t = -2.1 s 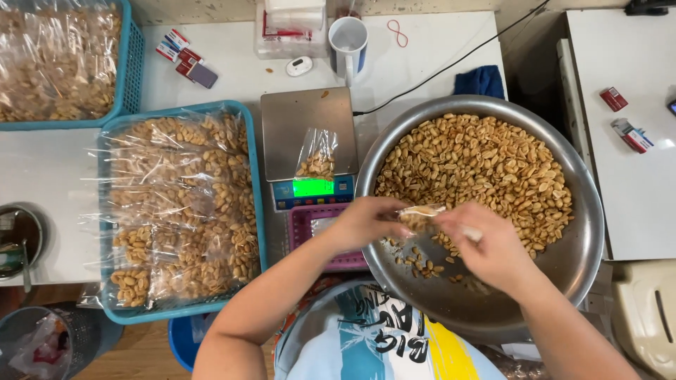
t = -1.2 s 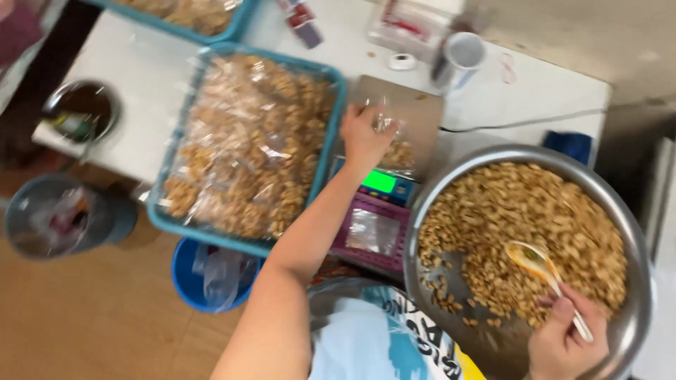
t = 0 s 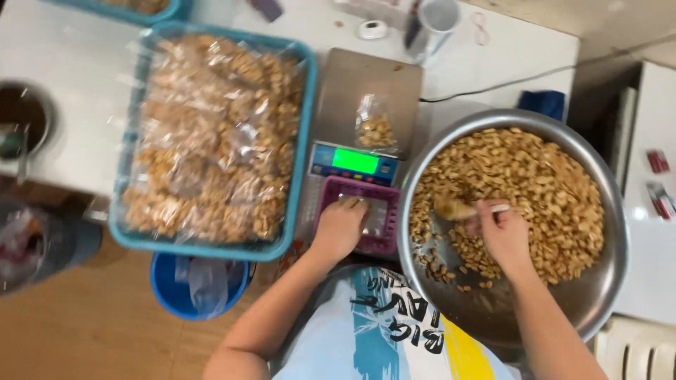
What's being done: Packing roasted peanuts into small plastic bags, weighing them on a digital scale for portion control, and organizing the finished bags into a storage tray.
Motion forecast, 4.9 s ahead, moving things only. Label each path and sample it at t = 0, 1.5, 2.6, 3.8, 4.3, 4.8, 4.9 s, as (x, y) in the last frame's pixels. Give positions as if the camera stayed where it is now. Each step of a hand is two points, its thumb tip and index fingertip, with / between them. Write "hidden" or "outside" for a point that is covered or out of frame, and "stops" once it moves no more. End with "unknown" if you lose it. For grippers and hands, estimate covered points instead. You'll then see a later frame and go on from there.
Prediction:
white plastic spoon: (470, 211) (493, 219) (592, 236) (459, 212) (484, 215) (549, 221) (556, 220)
small clear peanut bag: (374, 125) (374, 125) (374, 125) (357, 67) (406, 148) (465, 218) (457, 193)
small clear peanut bag: hidden (399, 200) (461, 183) (403, 108) stops
left hand: (361, 214)/(366, 206) (391, 208)/(390, 205) (465, 187)/(463, 189) (344, 67)/(347, 44) (424, 168)/(415, 135) (474, 235)/(479, 200) (455, 197)/(464, 183)
right hand: (480, 208)/(473, 211) (520, 216)/(503, 215) (595, 268)/(586, 264) (467, 214)/(463, 209) (504, 218)/(494, 212) (549, 246)/(550, 239) (555, 245)/(558, 238)

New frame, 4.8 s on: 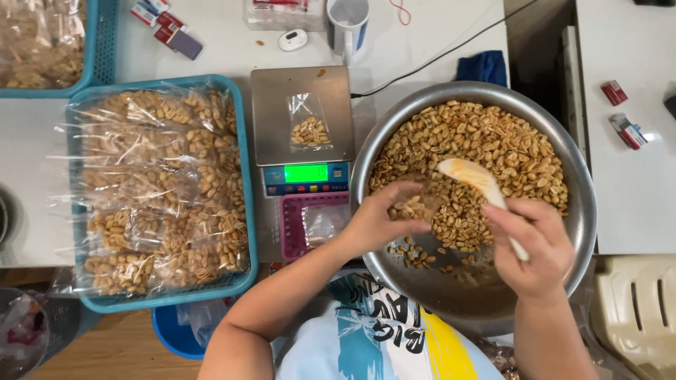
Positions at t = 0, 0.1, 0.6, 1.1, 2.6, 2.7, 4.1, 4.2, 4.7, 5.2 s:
white plastic spoon: (488, 192) (496, 190) (457, 210) (454, 209) (434, 217) (433, 218) (474, 229) (472, 220) (453, 218) (438, 199)
small clear peanut bag: (412, 207) (397, 185) (309, 125) stops
small clear peanut bag: (308, 125) (308, 125) (294, 108) (259, 92) (108, 246) (111, 243) hidden hidden hidden hidden
left hand: (422, 224)/(422, 186) (394, 190)/(400, 174) (302, 105)/(301, 103) (265, 84)/(261, 73) (124, 243)/(93, 233) (122, 241)/(88, 231) (362, 256)/(364, 263) (365, 253)/(368, 260) (328, 232)/(323, 208) (326, 220)/(326, 222)
right hand: (496, 217)/(491, 212) (501, 214)/(500, 207) (466, 223)/(461, 215) (464, 222)/(459, 214) (446, 224)/(441, 214) (445, 226)/(440, 215) (478, 220)/(482, 223) (476, 216)/(481, 219) (456, 215)/(460, 218) (443, 193)/(436, 195)

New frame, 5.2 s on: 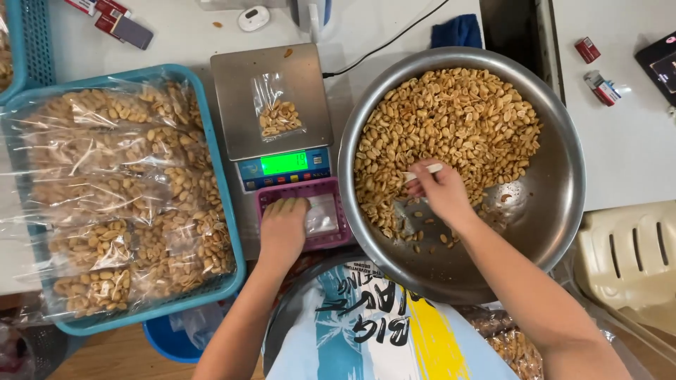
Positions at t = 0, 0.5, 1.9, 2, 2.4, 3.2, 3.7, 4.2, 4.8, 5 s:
white plastic spoon: (416, 175) (429, 190) (440, 188) (435, 189) (426, 187) (414, 201) (415, 177) (425, 182) (446, 192) (492, 169)
small clear peanut bag: (277, 110) (277, 110) (277, 110) (229, 94) (72, 285) hidden hidden hidden hidden hidden
small clear peanut bag: hidden (320, 202) (259, 92) (269, 114) stops
small clear peanut bag: hidden hidden hidden hidden hidden hidden hidden (323, 199) (398, 190) (348, 145)
left hand: (304, 208)/(305, 211) (322, 207)/(317, 204) (271, 91)/(260, 88) (241, 90)/(230, 78) (88, 282)/(76, 267) (310, 214)/(307, 199) (299, 215)/(302, 216) (326, 210)/(321, 207) (408, 200)/(405, 177) (343, 146)/(349, 147)
right hand: (421, 168)/(413, 171) (449, 178)/(437, 181) (454, 198)/(452, 191) (451, 197)/(446, 193) (440, 189)/(438, 181) (413, 187)/(419, 195) (424, 168)/(419, 171) (440, 170)/(430, 174) (456, 212)/(446, 209) (507, 192)/(499, 184)

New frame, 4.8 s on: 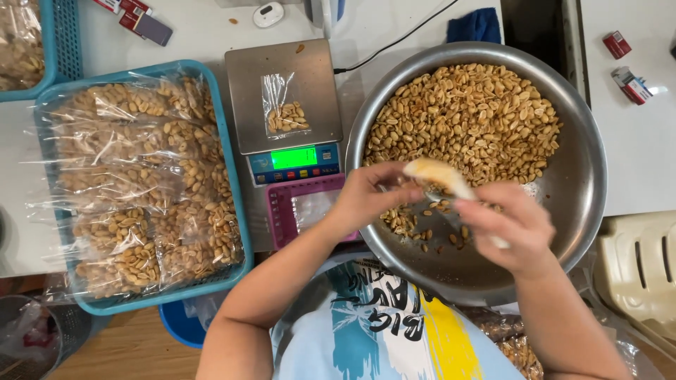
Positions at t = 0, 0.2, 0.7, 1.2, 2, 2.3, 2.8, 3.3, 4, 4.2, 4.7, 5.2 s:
white plastic spoon: (459, 190) (509, 167) (411, 183) (467, 182) (487, 186) (499, 176) (412, 193) (413, 187) (470, 181) (475, 177) (417, 189) (440, 224)
small clear peanut bag: (284, 109) (284, 109) (261, 81) (370, 171) (420, 193) (352, 138) (297, 120) (297, 120) (297, 120) (297, 120) (271, 66) (407, 185)
small clear peanut bag: (410, 187) (360, 140) (291, 113) (291, 113) (291, 113) (291, 113) (246, 73) (286, 141) (389, 195) (312, 142) (291, 107) (291, 107)
left hand: (420, 197)/(418, 174) (356, 141)/(362, 142) (247, 81)/(235, 68) (379, 194)/(358, 143) (423, 224)/(424, 170) (349, 138)/(341, 132) (240, 80)/(229, 63) (277, 135)/(268, 117) (404, 214)/(388, 148) (326, 143)/(335, 142) (271, 77)/(227, 49) (413, 190)/(413, 168)
right hand: (470, 210)/(459, 207) (524, 192)/(515, 183) (419, 181)/(414, 180) (485, 176)/(477, 174) (499, 210)/(493, 204) (506, 193)/(504, 186) (420, 199)/(416, 191) (424, 188)/(417, 184) (482, 209)/(479, 200) (486, 200)/(483, 191) (424, 195)/(422, 187) (442, 215)/(432, 204)

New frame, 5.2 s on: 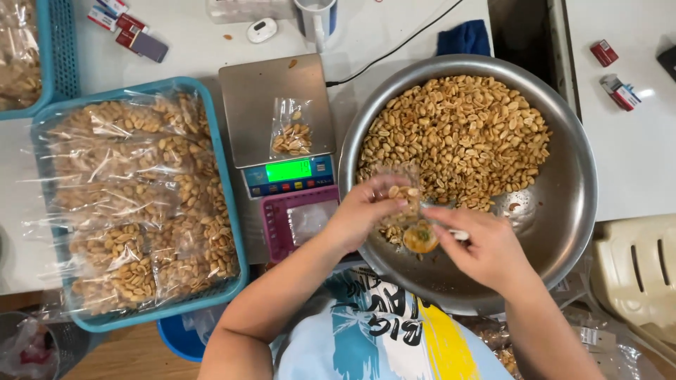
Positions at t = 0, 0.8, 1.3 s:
white plastic spoon: (435, 235) (444, 242) (449, 227)
small clear peanut bag: (401, 196) (414, 221) (292, 129)
left hand: (407, 202)/(407, 179) (430, 202)/(433, 208) (288, 105)/(297, 108)
right hand: (437, 227)/(427, 216) (447, 230)/(430, 209) (455, 224)/(453, 195)

